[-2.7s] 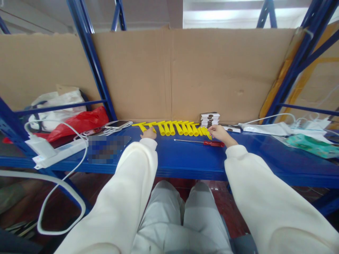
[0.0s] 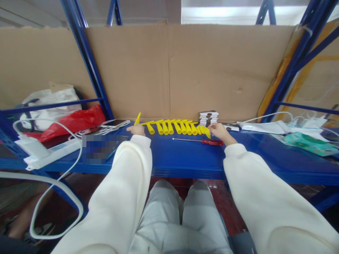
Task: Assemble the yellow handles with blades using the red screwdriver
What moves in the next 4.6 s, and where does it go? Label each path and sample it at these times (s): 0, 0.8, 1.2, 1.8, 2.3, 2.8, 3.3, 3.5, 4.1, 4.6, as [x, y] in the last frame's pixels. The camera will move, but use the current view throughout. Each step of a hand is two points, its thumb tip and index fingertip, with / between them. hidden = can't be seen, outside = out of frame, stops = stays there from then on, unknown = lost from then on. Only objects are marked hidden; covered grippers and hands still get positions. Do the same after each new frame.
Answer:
yellow scraper handle: [137, 122] [144, 108] [164, 115] [179, 132] [178, 135] stops
red screwdriver: [203, 142] [203, 142] [203, 142] [203, 142] [203, 142] [216, 140] [230, 139] stops
left hand: [139, 122]/[137, 117] [155, 122]/[150, 117] [167, 121]/[165, 118] [178, 135]/[180, 130] [182, 137]/[181, 133] [179, 136]/[179, 135] [181, 139]/[181, 136] stops
right hand: [210, 129]/[206, 130] [210, 129]/[206, 131] [209, 129]/[206, 131] [201, 133]/[201, 136] [198, 142]/[200, 142] [217, 141]/[218, 142] [229, 140]/[230, 140] [228, 139]/[229, 140] [228, 141]/[228, 140] [220, 133]/[223, 135]

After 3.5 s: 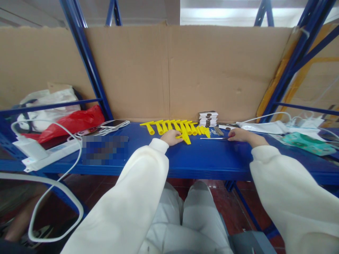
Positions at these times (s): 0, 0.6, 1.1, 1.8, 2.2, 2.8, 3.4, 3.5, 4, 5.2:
silver scraper blade: hidden hidden hidden hidden hidden [220, 130] [192, 124] [187, 130] [187, 133] [190, 131]
left hand: [182, 139]/[181, 137] [182, 139]/[182, 137] [182, 139]/[182, 137] [182, 139]/[181, 137] [182, 139]/[182, 137] [182, 139]/[182, 137] [182, 139]/[182, 137] [182, 139]/[182, 137] [182, 137]/[182, 134] [183, 135]/[189, 132]
right hand: [228, 140]/[229, 140] [228, 141]/[228, 140] [220, 134]/[223, 135] [219, 132]/[222, 130] [217, 129]/[222, 130] [220, 127]/[223, 126] [199, 123]/[198, 125] [194, 128]/[194, 130] [193, 137]/[195, 140] [190, 137]/[193, 139]

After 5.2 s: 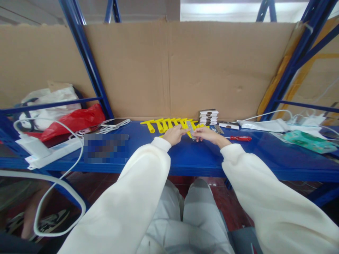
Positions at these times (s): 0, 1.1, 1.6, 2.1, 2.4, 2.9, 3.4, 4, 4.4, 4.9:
right hand: [191, 136]/[193, 137] [188, 135]/[195, 137] [191, 139]/[195, 138] [192, 138]/[197, 137] [191, 137]/[197, 137] [191, 131]/[196, 134] [212, 126]/[210, 128] [207, 132]/[209, 130] [212, 128]/[213, 128] [208, 119]/[209, 121]

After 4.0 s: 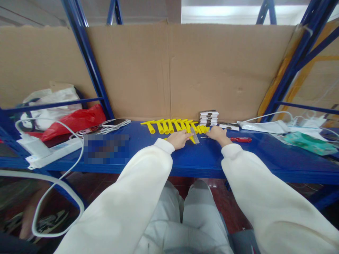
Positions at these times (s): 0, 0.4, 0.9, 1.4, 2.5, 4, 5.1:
silver scraper blade: [194, 135] [194, 136] [194, 135] [195, 135] [196, 135] [199, 138] [201, 133]
yellow clamp plate: hidden [210, 128] [209, 126] [206, 131] [194, 135] [196, 137] [199, 134]
left hand: [188, 138]/[192, 134] [188, 138]/[192, 135] [188, 138]/[192, 134] [188, 138]/[192, 134] [188, 138]/[191, 128] [190, 140]/[195, 136] [193, 135]/[196, 131]
right hand: [207, 133]/[209, 131] [212, 129]/[213, 129] [208, 120]/[209, 122] [204, 130]/[201, 127] [191, 132]/[194, 133] [192, 132]/[197, 132] [213, 134]/[208, 134]

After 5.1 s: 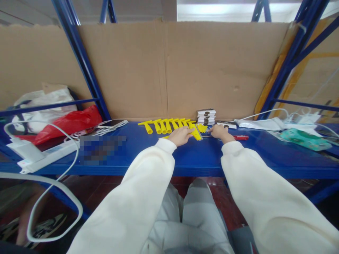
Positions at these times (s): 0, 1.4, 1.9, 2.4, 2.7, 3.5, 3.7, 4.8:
yellow scraper handle: [186, 133] [186, 138] [186, 138] [186, 137] [185, 137] [181, 127] [178, 127] [182, 136]
silver scraper blade: [199, 132] [199, 141] [199, 140] [198, 138] [196, 133] [188, 118] [186, 114] [189, 123]
yellow clamp plate: [197, 133] [196, 139] [196, 139] [196, 137] [195, 136] [187, 122] [185, 118] [188, 127]
left hand: [191, 134]/[193, 130] [191, 141]/[195, 137] [191, 141]/[195, 136] [191, 138]/[194, 134] [191, 137]/[193, 132] [185, 127]/[189, 124] [185, 125]/[185, 126] [189, 133]/[189, 132]
right hand: [211, 133]/[206, 133] [194, 132]/[195, 134] [194, 132]/[194, 133] [195, 127]/[196, 125] [192, 135]/[195, 132] [209, 125]/[206, 126] [215, 130]/[211, 129] [217, 131]/[213, 131]

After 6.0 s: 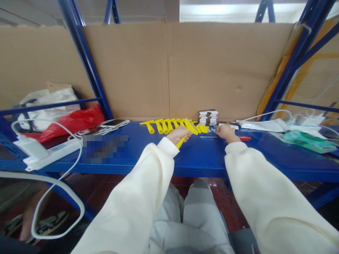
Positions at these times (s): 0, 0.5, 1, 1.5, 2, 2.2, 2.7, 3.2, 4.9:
yellow scraper handle: [183, 137] [184, 136] [182, 136] [181, 134] [181, 131] [180, 132] [181, 132] [180, 132] [169, 132]
silver scraper blade: [191, 124] [192, 124] [190, 123] [189, 120] [188, 116] [188, 117] [188, 117] [188, 118] [177, 119]
yellow clamp plate: [190, 128] [190, 127] [189, 126] [188, 123] [188, 120] [187, 121] [188, 121] [187, 121] [176, 122]
left hand: [192, 135]/[191, 133] [192, 135]/[191, 133] [193, 134]/[190, 131] [193, 131]/[189, 128] [192, 129]/[187, 128] [192, 129]/[187, 127] [191, 129]/[187, 128] [191, 129]/[187, 128] [177, 130]/[175, 127]
right hand: [218, 132]/[216, 133] [219, 131]/[216, 131] [216, 130]/[213, 131] [196, 122]/[199, 124] [195, 122]/[197, 124] [194, 123]/[197, 125] [194, 125]/[195, 126] [191, 124]/[195, 124] [226, 139]/[228, 137]

